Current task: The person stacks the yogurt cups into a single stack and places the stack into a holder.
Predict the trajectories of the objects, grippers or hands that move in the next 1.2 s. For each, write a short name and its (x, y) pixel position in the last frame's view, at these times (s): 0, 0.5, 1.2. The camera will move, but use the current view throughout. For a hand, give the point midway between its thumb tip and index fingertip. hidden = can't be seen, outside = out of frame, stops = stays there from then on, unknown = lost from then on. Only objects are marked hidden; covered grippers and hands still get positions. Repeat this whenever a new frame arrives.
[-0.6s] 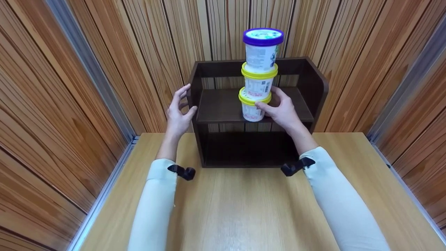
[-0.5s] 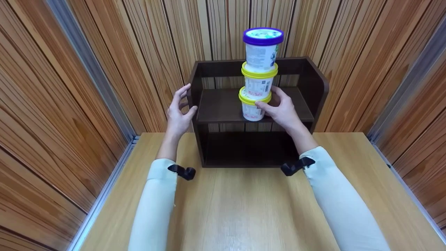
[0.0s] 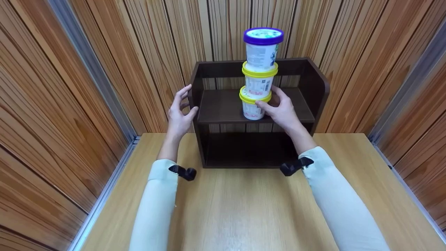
right hand: (265, 94) (267, 93) (281, 104)

